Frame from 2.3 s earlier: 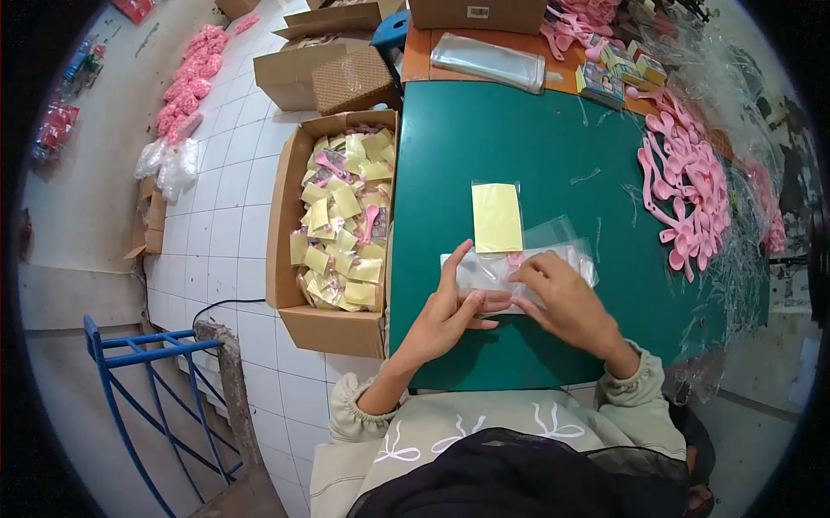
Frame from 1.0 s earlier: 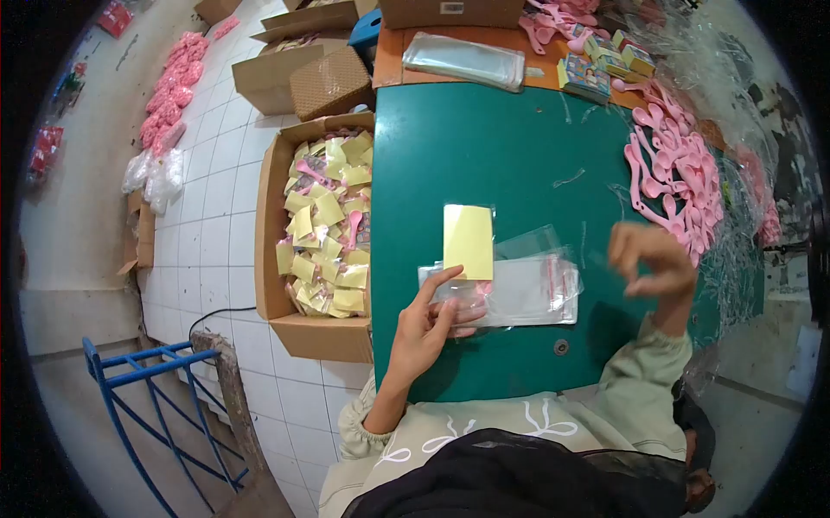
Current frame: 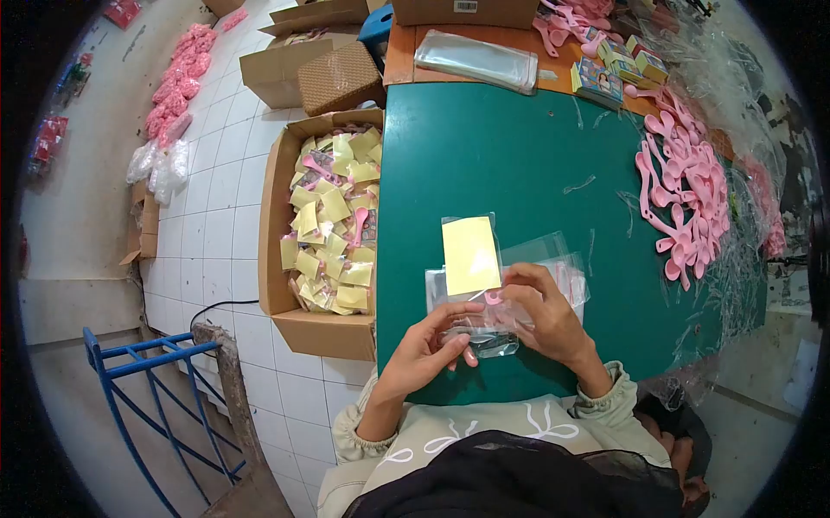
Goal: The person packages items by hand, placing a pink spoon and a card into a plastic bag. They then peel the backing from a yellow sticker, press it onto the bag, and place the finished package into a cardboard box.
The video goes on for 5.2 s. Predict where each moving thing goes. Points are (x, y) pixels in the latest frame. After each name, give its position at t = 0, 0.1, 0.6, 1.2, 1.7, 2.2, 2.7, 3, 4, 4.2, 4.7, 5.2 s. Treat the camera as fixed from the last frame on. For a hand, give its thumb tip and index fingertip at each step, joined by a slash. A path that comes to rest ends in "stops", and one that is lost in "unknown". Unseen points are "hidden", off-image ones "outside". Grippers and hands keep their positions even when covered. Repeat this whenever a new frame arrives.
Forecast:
clear bag packed with yellow-backed card and pink spoon: (475, 277) (475, 280) (482, 279) (482, 280) (435, 279) hidden hidden hidden hidden hidden hidden hidden
pink plastic spoon: hidden hidden hidden hidden hidden hidden (596, 246) (599, 234) (560, 266) (543, 260) (466, 266) (464, 270)
clear plastic bag: (532, 250) (532, 250) (532, 250) (532, 250) (532, 250) (532, 250) (522, 253) (524, 252) (537, 270) (540, 248) (496, 229) (502, 231)
left hand: (468, 338)/(477, 307) (466, 337)/(475, 307) (474, 334)/(468, 323) (471, 328)/(458, 311) (420, 339)/(412, 296) (448, 261)/(438, 219) (530, 254)/(524, 239) (529, 260)/(527, 239) (536, 261)/(543, 250) (526, 241)/(536, 247) (464, 216)/(489, 223) (469, 216)/(491, 223)
right hand: (505, 311)/(503, 295) (505, 312)/(502, 301) (517, 320)/(518, 314) (517, 306)/(518, 290) (611, 274)/(608, 256) (679, 269)/(684, 263) (627, 235)/(631, 213) (632, 232)/(652, 213) (586, 252)/(608, 225) (595, 252)/(595, 225) (610, 72)/(620, 79) (635, 74)/(638, 75)

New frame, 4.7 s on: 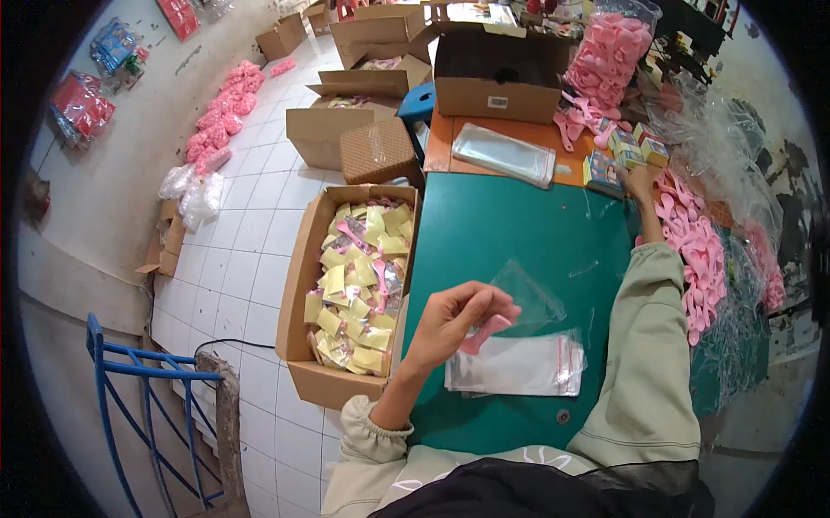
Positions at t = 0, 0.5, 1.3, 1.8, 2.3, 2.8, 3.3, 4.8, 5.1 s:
pink plastic spoon: (485, 332) (483, 335) (495, 357) (494, 366) (504, 375) (514, 350) (528, 302) (508, 364) (509, 370)
clear plastic bag: (511, 304) (515, 306) (521, 348) (524, 350) (521, 362) (521, 340) (528, 298) (496, 346) (497, 352)
picture card with yellow back: hidden (630, 170) (548, 343) (534, 347) (511, 356) (509, 335) (519, 290) (497, 331) (496, 336)
picture card with yellow back: hidden (605, 170) (554, 180) stops
left hand: (488, 293)/(506, 299) (491, 293)/(507, 300) (509, 331)/(516, 327) (514, 335)/(523, 322) (529, 342)/(528, 307) (498, 347)/(498, 324) (482, 312)/(453, 269) (475, 371)/(476, 337) (479, 386)/(499, 372)
right hand: (617, 162)/(626, 167) (636, 166)/(639, 166) (576, 330)/(587, 317) (572, 334)/(574, 328) (534, 356)/(534, 334) (554, 334)/(553, 324) (551, 313)/(546, 295) (537, 429)/(540, 417) (693, 265)/(698, 267)

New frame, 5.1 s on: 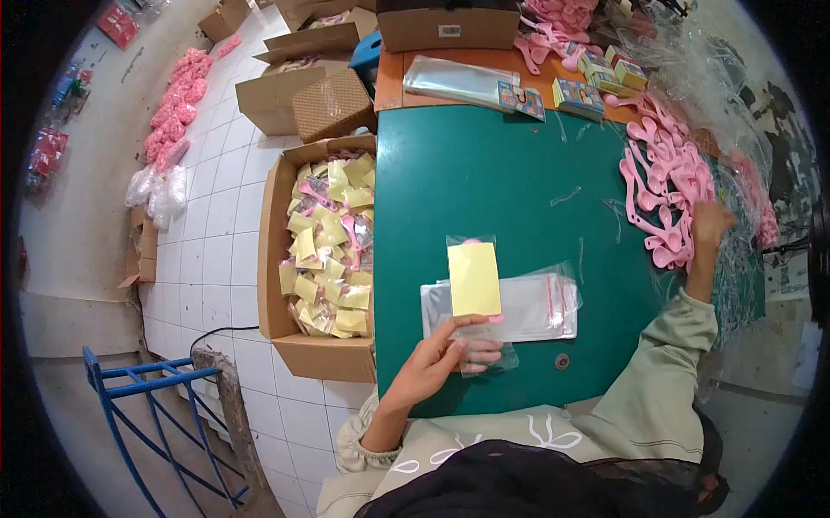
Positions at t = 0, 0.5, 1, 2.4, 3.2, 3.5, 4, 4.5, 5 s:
picture card with yellow back: (475, 280) (475, 289) (482, 302) hidden hidden hidden hidden hidden hidden
pink plastic spoon: hidden hidden hidden (644, 153) (578, 251) (582, 228) (572, 204) (541, 245) (479, 263)
clear plastic bag: hidden hidden hidden hidden (513, 283) (518, 250) (524, 254) (524, 243) (495, 226)
left hand: (463, 339)/(484, 320) (450, 354)/(465, 344) (471, 356)/(471, 349) (437, 288)/(427, 235) (524, 272)/(518, 263) (518, 245)/(509, 226) (520, 242)/(513, 216) (525, 233)/(528, 219) (485, 206)/(514, 215)
right hand: (684, 192)/(690, 194) (503, 341)/(505, 324) (517, 333)/(518, 331) (643, 163)/(650, 152) (598, 238)/(600, 222) (598, 208)/(604, 192) (600, 185)/(618, 174) (562, 214)/(578, 198) (556, 163)/(520, 169)

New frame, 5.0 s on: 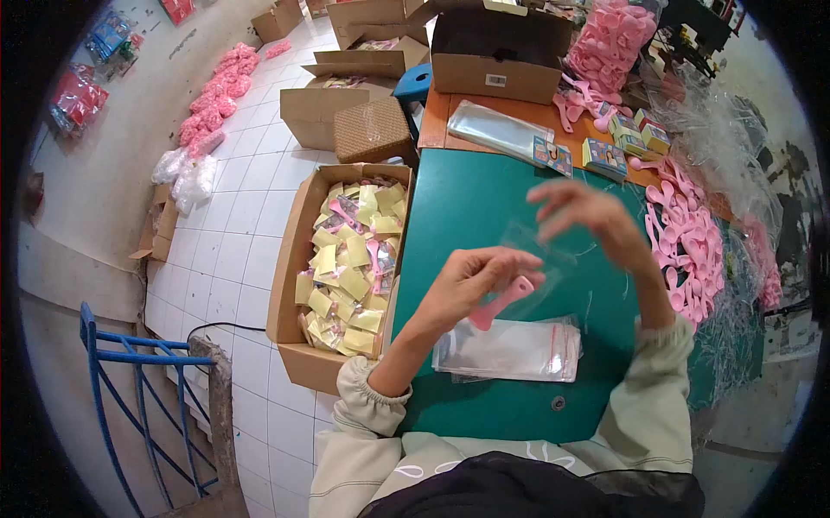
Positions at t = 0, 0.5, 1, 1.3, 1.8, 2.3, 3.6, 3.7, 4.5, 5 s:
pink plastic spoon: (501, 302) (482, 283) (490, 299) (508, 326) (521, 320) (515, 337) (508, 342) (507, 344) (502, 347) (503, 365)
clear plastic bag: (519, 272) (498, 254) (520, 276) (524, 309) (533, 308) (519, 324) (490, 327) (489, 327) (489, 331) (489, 351)
picture card with yellow back: (552, 155) (561, 153) (547, 266) (531, 300) (531, 300) (511, 314) (488, 308) (488, 309) (487, 309) (486, 327)
left hand: (513, 253)/(536, 264) (479, 244)/(505, 244) (505, 268)/(509, 275) (535, 300)/(539, 255) (484, 318)/(485, 262) (478, 330)/(473, 273) (468, 384)/(462, 343) (472, 376)/(465, 333) (470, 377)/(483, 369) (475, 394)/(472, 376)
right hand: (579, 225)/(548, 225) (569, 152)/(565, 139) (582, 251)/(584, 235) (543, 303)/(546, 281) (555, 305)/(565, 299) (554, 333)/(552, 321) (487, 396)/(490, 386) (482, 397)/(484, 388) (628, 305)/(633, 283) (507, 383)/(512, 370)

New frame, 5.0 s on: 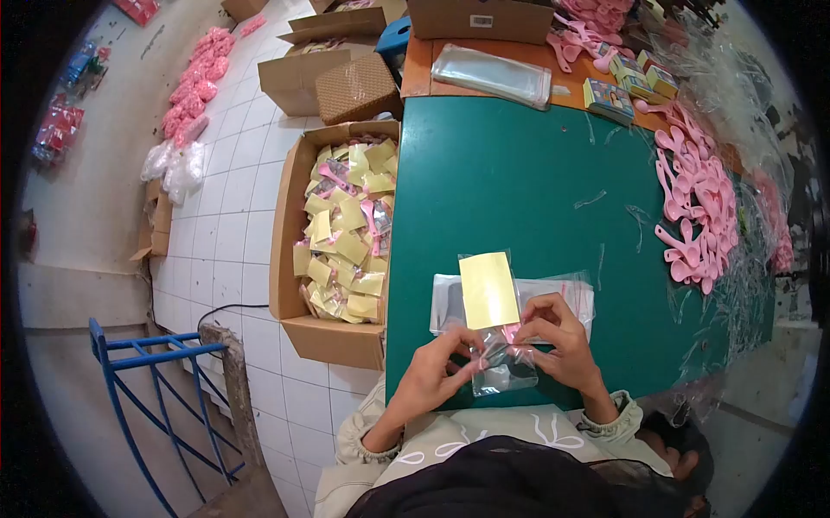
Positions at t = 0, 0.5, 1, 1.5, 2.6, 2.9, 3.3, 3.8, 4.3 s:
pink plastic spoon: (511, 332) (512, 330) (509, 334) (423, 322) hidden hidden hidden hidden hidden
clear plastic bag: (494, 316) (488, 297) (487, 299) (393, 282) hidden hidden hidden hidden hidden
picture card with yellow back: (489, 290) (487, 292) (486, 293) (390, 273) hidden hidden hidden hidden hidden
pink plastic spoon: hidden hidden (667, 239) (666, 238) (589, 275) (607, 249) (591, 263) (505, 303) (518, 353)
clear plastic bag: hidden hidden hidden (513, 309) (521, 299) (528, 276) (541, 272) (520, 271) (541, 325)
left hand: (481, 365)/(477, 345) (481, 356)/(474, 351) (476, 350)/(471, 337) (387, 341)/(370, 301) (536, 271)/(530, 263) (532, 257)/(526, 244) (540, 266)/(542, 245) (523, 245)/(543, 256) (525, 310)/(539, 320)
right hand: (516, 351)/(520, 337) (523, 332)/(523, 328) (520, 329)/(519, 313) (664, 249)/(665, 237) (605, 244)/(606, 233) (634, 231)/(639, 222) (619, 243)/(637, 230) (609, 295)/(560, 257) (625, 96)/(638, 95)

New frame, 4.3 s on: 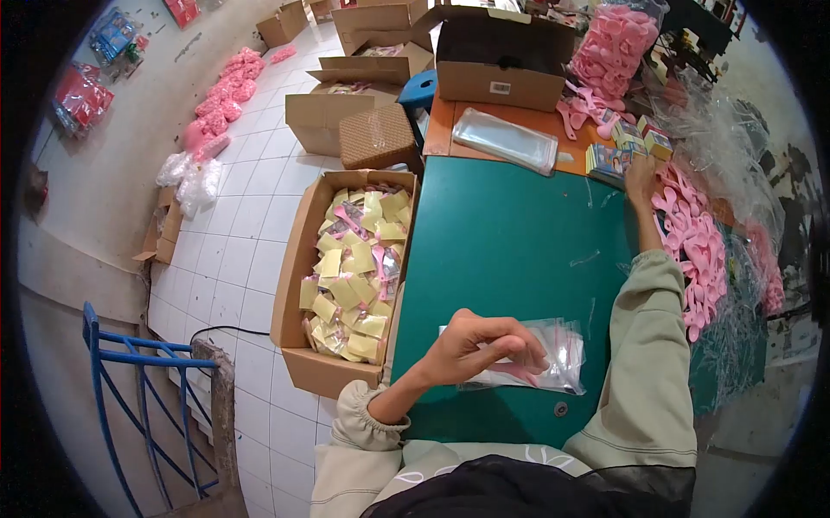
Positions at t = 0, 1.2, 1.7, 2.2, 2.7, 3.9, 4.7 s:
pink plastic spoon: (516, 372) (488, 409) (480, 410) (476, 395) hidden (487, 356) (492, 369)
clear plastic bag: (534, 355) (510, 395) (499, 402) (494, 390) (497, 340) (476, 342) (477, 352)
picture card with yellow back: (612, 162) (504, 388) (500, 395) (484, 381) (492, 321) (475, 323) (476, 333)
left hand: (521, 344)/(533, 354) (509, 392)/(513, 338) (463, 401)/(461, 351) (447, 376)/(446, 336) (454, 366)/(452, 330) (460, 376)/(440, 331) (454, 397)/(466, 390)
right hand: (623, 161)/(635, 159) (527, 391)/(532, 381) (519, 403)/(528, 398) (522, 403)/(522, 389) (522, 368)/(526, 347) (495, 419)/(494, 407) (501, 386)/(500, 371)

